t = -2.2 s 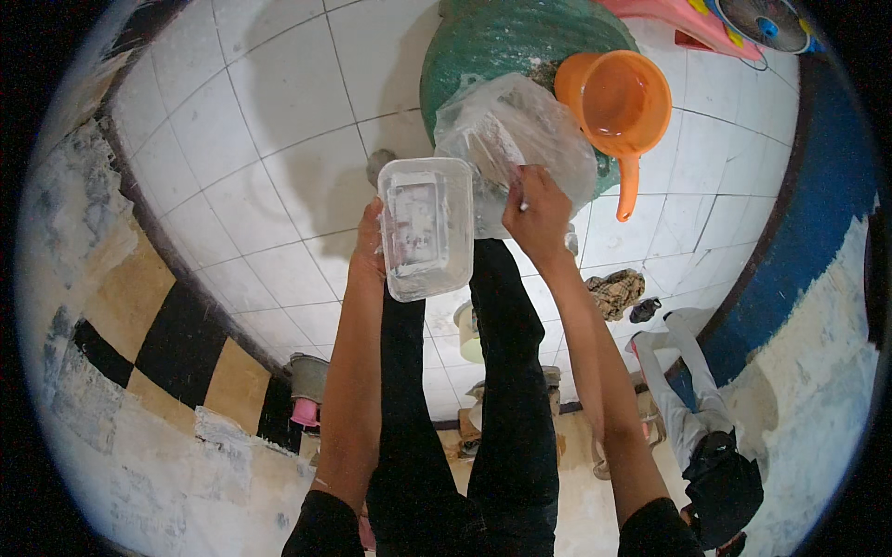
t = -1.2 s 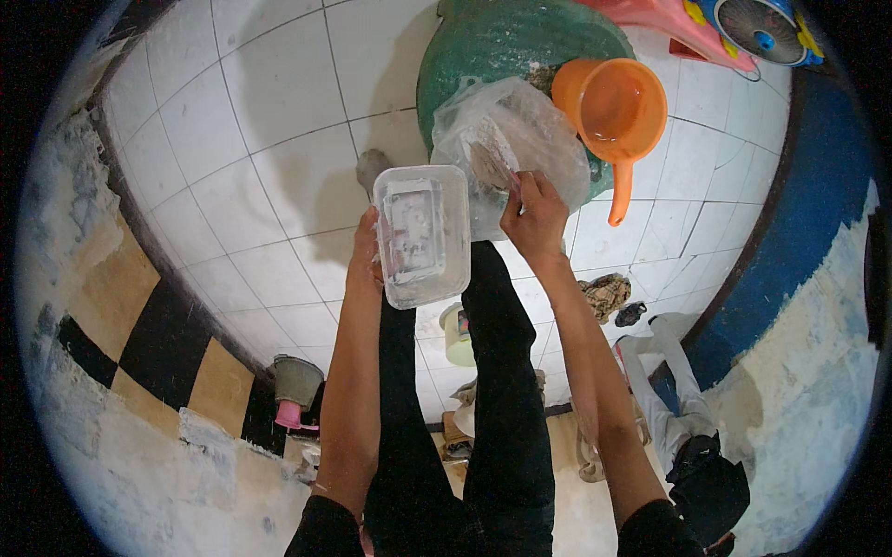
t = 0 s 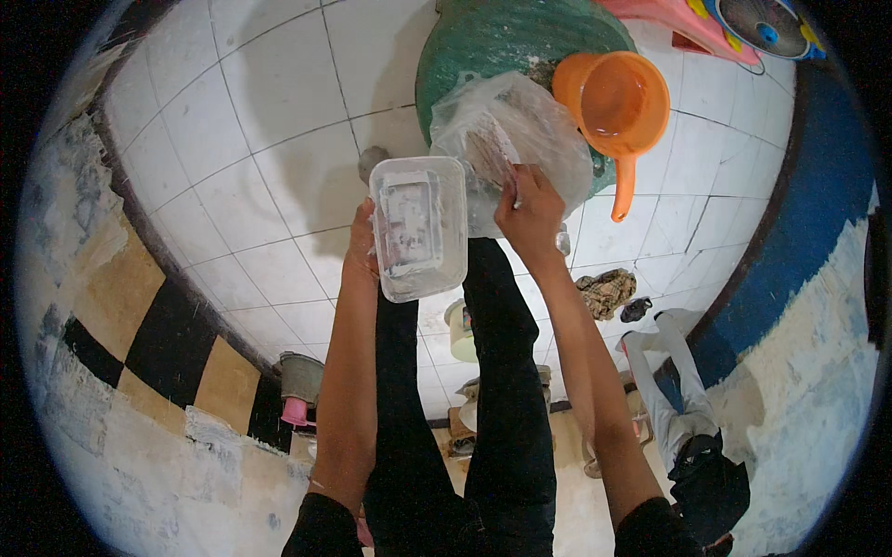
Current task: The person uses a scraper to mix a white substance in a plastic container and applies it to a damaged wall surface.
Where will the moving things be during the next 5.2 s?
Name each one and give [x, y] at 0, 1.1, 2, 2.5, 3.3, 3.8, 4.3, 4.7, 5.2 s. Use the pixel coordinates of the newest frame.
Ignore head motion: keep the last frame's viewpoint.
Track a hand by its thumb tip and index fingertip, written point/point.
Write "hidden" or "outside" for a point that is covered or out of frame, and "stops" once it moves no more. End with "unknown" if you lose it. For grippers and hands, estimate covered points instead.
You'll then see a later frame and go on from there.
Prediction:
clear plastic container: [418, 227] [408, 223] [404, 214] [411, 216] [406, 227] [391, 212] [462, 204] [457, 218] [384, 211]
red plastic scraper: [505, 157] [500, 160] [497, 150] [499, 153] [501, 158] [550, 184] [465, 238] [482, 248] [488, 152]
left hand: [362, 197]/[409, 188] [357, 187]/[398, 182] [348, 181]/[393, 174] [369, 182]/[396, 183] [358, 201]/[389, 197] [310, 216]/[360, 174] [370, 162]/[464, 120] [356, 177]/[455, 131] [309, 193]/[358, 164]
right hand: [510, 185]/[511, 172] [511, 192]/[513, 176] [500, 168]/[503, 155] [507, 169]/[511, 162] [515, 157]/[511, 152] [567, 193]/[561, 188] [470, 266]/[474, 234] [499, 283]/[504, 253] [501, 168]/[503, 159]

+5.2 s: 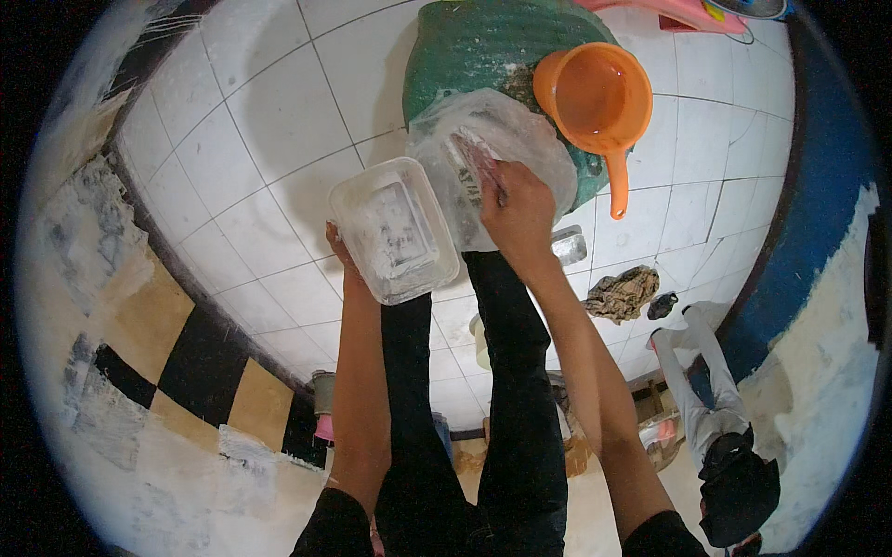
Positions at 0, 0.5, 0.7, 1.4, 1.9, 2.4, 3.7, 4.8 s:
clear plastic container: [393, 230] [414, 217] [420, 221] [402, 240] [451, 218] [455, 228] [457, 217] [459, 230]
red plastic scraper: [481, 164] [481, 154] [488, 154] [537, 206] [443, 244] [435, 256] [466, 228] [452, 260]
left hand: [320, 218]/[365, 186] [350, 193]/[401, 177] [356, 197]/[409, 183] [336, 207]/[391, 179] [400, 150]/[460, 135] [422, 154]/[472, 147] [402, 176]/[445, 130] [398, 157]/[465, 138]
right hand: [494, 179]/[496, 170] [489, 169]/[490, 161] [491, 164]/[494, 158] [555, 218]/[552, 213] [455, 280]/[457, 252] [434, 291]/[437, 256] [493, 295]/[479, 234] [478, 304]/[470, 261]

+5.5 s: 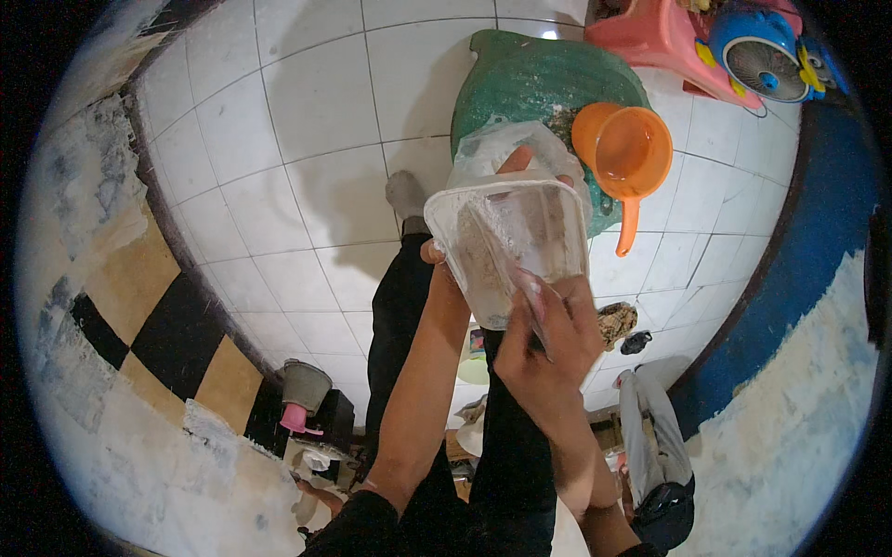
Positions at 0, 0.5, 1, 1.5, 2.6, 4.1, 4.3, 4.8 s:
clear plastic container: [507, 245] [514, 243] [525, 247] [520, 255] [416, 249] [525, 230] [538, 238] [534, 249]
red plastic scraper: [513, 270] [527, 271] [522, 273] [524, 277] [514, 187] [527, 277] [536, 268] [545, 281]
left hand: [495, 153]/[561, 179] [461, 194]/[551, 160] [477, 179]/[547, 154] [490, 177]/[544, 157] [363, 225]/[414, 195] [448, 172]/[527, 147] [461, 184]/[550, 150] [439, 220]/[532, 166]
right hand: [532, 305]/[532, 272] [542, 306]/[544, 272] [531, 300]/[534, 269] [534, 306]/[540, 275] [523, 201]/[525, 195] [546, 313]/[560, 296] [544, 309]/[560, 287] [552, 320]/[568, 297]

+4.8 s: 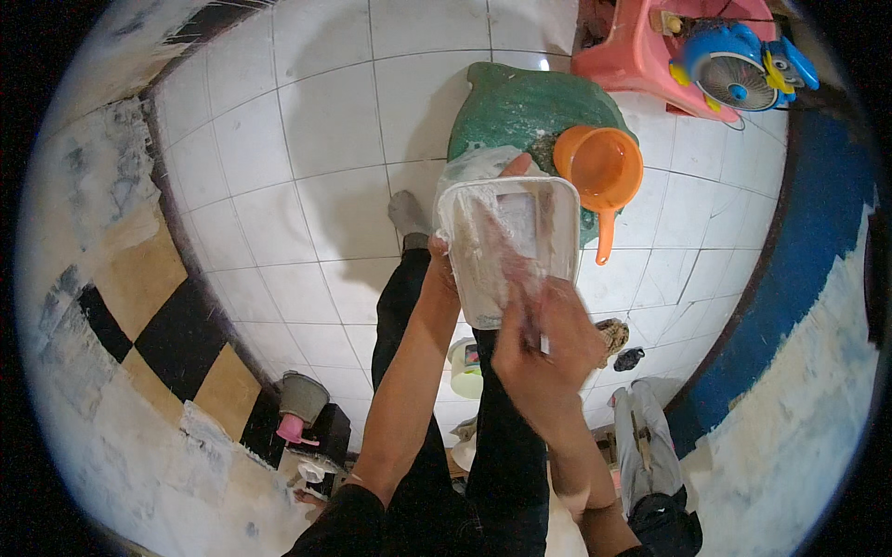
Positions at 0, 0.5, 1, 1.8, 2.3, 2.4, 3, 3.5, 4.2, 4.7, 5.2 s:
clear plastic container: [509, 248] [526, 267] [528, 275] [406, 228] [501, 208] [512, 210] [518, 214] [516, 217] [513, 223] [511, 227] [475, 237]
red plastic scraper: [511, 265] [584, 291] [568, 216] stops
orange water dipper: [601, 167] [601, 167] [601, 167] [610, 174] [687, 266] [686, 270] [680, 252] [679, 241] [680, 224] [662, 241] [664, 222]
left hand: [430, 222]/[508, 181] [460, 246]/[528, 198] [463, 228]/[500, 215] [329, 221]/[367, 191] [416, 187]/[456, 165] [424, 187]/[463, 165] [434, 186]/[471, 166] [433, 187]/[471, 166] unknown
right hand: [521, 298]/[531, 277] [571, 298]/[587, 277] [668, 272]/[682, 256] [605, 210]/[594, 235] [654, 326]/[629, 343] [652, 330]/[630, 341] [646, 314]/[636, 311] [646, 306]/[635, 303] [646, 297]/[634, 299] [636, 311]/[626, 307] [647, 282]/[623, 312]

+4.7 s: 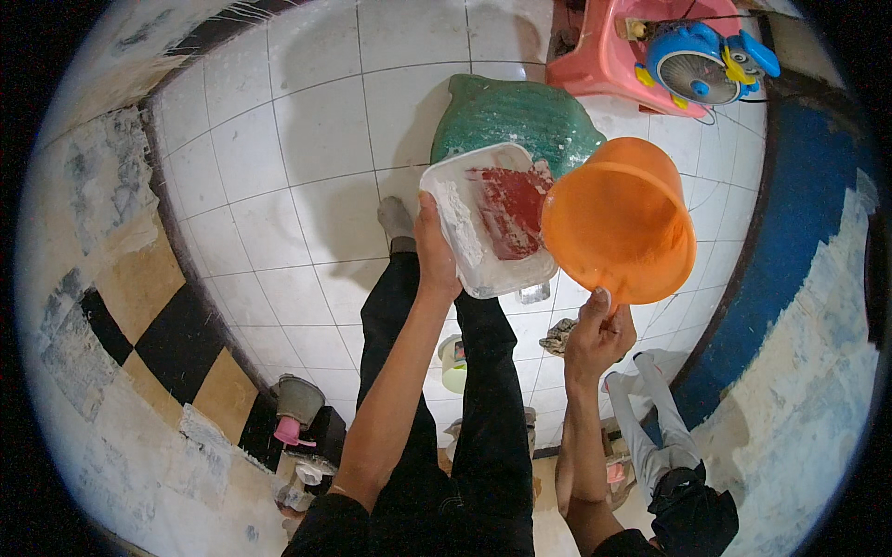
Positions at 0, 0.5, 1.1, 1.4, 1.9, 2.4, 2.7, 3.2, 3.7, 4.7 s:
clear plastic container: [488, 220] [458, 231] [424, 283] [452, 296] [546, 413] outside outside [92, 444] hidden hidden
red plastic scraper: [510, 210] [510, 210] [510, 210] [510, 210] [567, 476] outside hidden [92, 490] hidden hidden
orange water dipper: [619, 226] [625, 211] [563, 179] stops
left hand: [419, 198]/[451, 181] [384, 212]/[424, 192] [353, 265]/[395, 246] [364, 275]/[415, 244] [381, 421]/[514, 320] [235, 555]/outside [120, 484]/[134, 500] [66, 409]/[64, 383] unknown
right hand: [601, 289]/[593, 287] [614, 265]/[594, 294] [576, 208]/[562, 228] [617, 250]/[623, 232] [575, 541]/[616, 542] unknown

